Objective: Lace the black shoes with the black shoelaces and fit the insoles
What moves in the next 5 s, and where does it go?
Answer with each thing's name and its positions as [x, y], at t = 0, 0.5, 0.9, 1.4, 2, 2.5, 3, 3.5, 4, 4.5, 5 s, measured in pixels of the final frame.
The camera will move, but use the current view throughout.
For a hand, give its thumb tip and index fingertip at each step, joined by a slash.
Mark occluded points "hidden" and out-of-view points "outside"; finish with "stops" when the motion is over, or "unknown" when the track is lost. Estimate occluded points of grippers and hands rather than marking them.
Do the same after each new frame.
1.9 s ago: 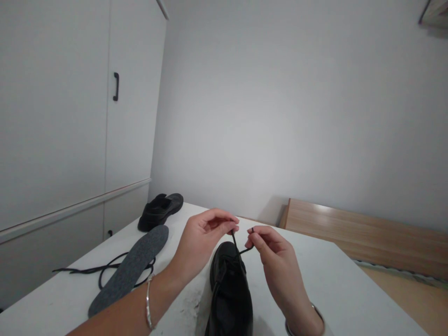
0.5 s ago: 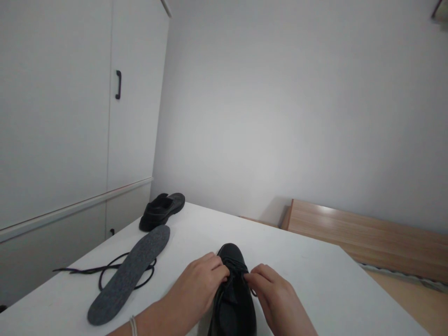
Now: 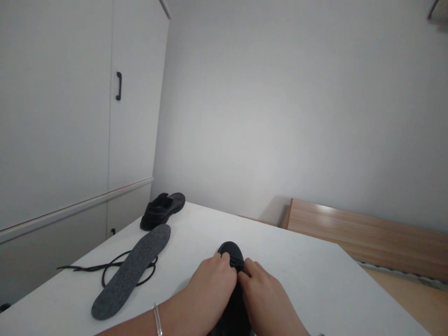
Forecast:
black shoelace: [237, 265] [243, 254] [240, 254] [244, 266] [245, 272] [244, 251] [244, 262] [244, 271] [240, 266] [239, 264] [243, 269]
left hand: [224, 278]/[232, 285] [248, 244]/[247, 242] [256, 253]/[252, 263] [243, 263]/[252, 267] [229, 249]/[225, 250] [255, 255]/[247, 263] [243, 245]/[238, 257] [240, 274]/[239, 271] [238, 262]/[240, 265] [232, 265]/[237, 265] [234, 263]/[245, 265]
right hand: [251, 286]/[235, 289] [248, 240]/[247, 243] [254, 238]/[242, 240] [243, 256]/[241, 259] [272, 267]/[270, 276] [248, 254]/[246, 249] [261, 262]/[262, 271] [251, 262]/[248, 271] [239, 265]/[237, 264] [240, 261]/[241, 264] [240, 261]/[239, 268]

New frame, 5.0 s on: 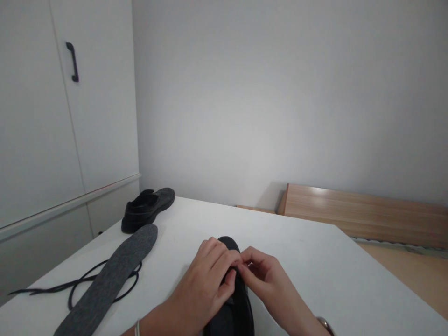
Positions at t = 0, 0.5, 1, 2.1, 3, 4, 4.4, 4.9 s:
black leather shoe: [235, 299] [235, 299] [235, 299] hidden [293, 235] [302, 246] stops
black shoelace: [238, 273] [238, 272] [235, 271] [300, 228] stops
black leather shoe: [146, 209] [146, 209] [146, 209] [146, 209] [146, 209] [178, 198] [240, 268] [247, 289]
left hand: [227, 266]/[240, 268] [229, 288]/[227, 302] [228, 254]/[220, 269] [223, 252]/[225, 258] [216, 247]/[219, 248] [186, 214]/[179, 221] [260, 309]/[246, 321] [230, 287]/[224, 284]
right hand: [234, 265]/[233, 271] [248, 271]/[245, 272] [243, 259]/[240, 270] unknown

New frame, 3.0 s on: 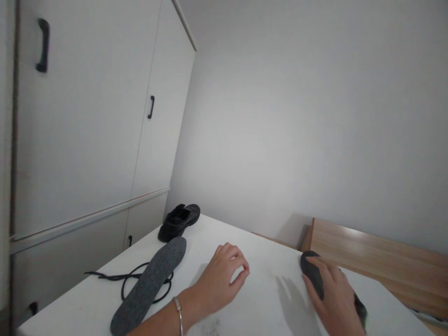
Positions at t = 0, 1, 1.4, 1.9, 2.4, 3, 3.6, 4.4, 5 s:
black leather shoe: [322, 280] [339, 301] stops
black leather shoe: [178, 221] [213, 218] [269, 299] [276, 323] [282, 324] outside outside [275, 333] [268, 331]
gray felt insole: [150, 283] [150, 283] [150, 283] [150, 283] [170, 282] [294, 318] [317, 327] outside hidden
left hand: [245, 272]/[247, 274] [219, 234]/[212, 239] outside [261, 315]/[254, 311] [189, 259]/[189, 254] [273, 275]/[254, 270] [271, 308]/[277, 296] [259, 305]/[272, 287] [261, 303]/[275, 289]
right hand: [308, 281]/[308, 265] [274, 305]/[267, 312] [290, 302]/[283, 276] [278, 287]/[284, 304] [291, 287]/[282, 288] unknown

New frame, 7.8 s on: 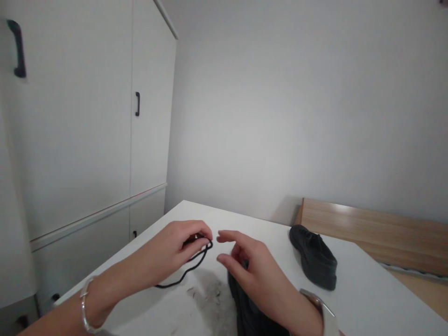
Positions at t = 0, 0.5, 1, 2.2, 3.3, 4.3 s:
black leather shoe: [245, 306] [245, 306] [245, 306] [249, 259] [253, 282] [253, 258]
black shoelace: [193, 266] [224, 264] [251, 236] [272, 256] [216, 273] [265, 212]
left hand: [208, 240]/[210, 246] [211, 196]/[212, 194] [184, 186]/[187, 182] [233, 263]/[237, 267] [243, 263]/[242, 263] [291, 160]/[295, 167]
right hand: [221, 253]/[217, 241] [294, 202]/[287, 201] [346, 220]/[338, 217] [266, 258]/[265, 265] [264, 258]/[255, 263] [292, 161]/[295, 161]

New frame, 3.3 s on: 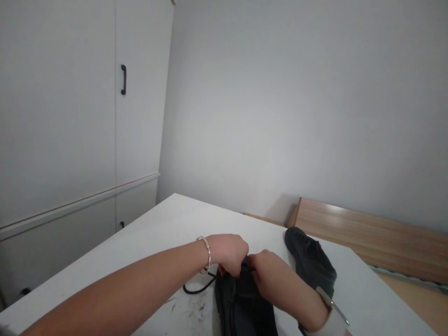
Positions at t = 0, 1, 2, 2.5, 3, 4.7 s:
black leather shoe: [243, 301] [250, 325] [244, 303] [245, 308] [246, 314] [243, 296]
black shoelace: [199, 288] [273, 244] [273, 231] [278, 229] [296, 237] [262, 274]
left hand: [233, 275]/[231, 275] [321, 161]/[329, 173] [237, 258]/[229, 261] [247, 266]/[245, 270] [266, 309]/[263, 277] [168, 201]/[169, 203]
right hand: [257, 270]/[247, 273] [321, 162]/[327, 163] [322, 182]/[328, 177] [334, 177]/[344, 168] [353, 134]/[365, 117] unknown

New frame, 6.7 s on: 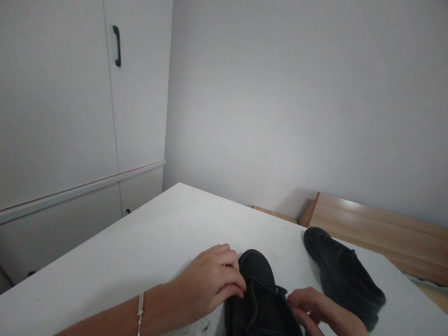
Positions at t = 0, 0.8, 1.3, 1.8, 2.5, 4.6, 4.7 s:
black leather shoe: [260, 300] [264, 307] outside outside stops
black shoelace: [265, 287] [267, 289] [279, 291] [292, 301] [365, 333] [284, 306] [284, 306]
left hand: [246, 290]/[244, 296] [246, 290]/[258, 295] [255, 318]/[256, 310] [278, 267]/[282, 266] [385, 226]/[393, 237] [221, 293]/[226, 303] [225, 298]/[230, 309]

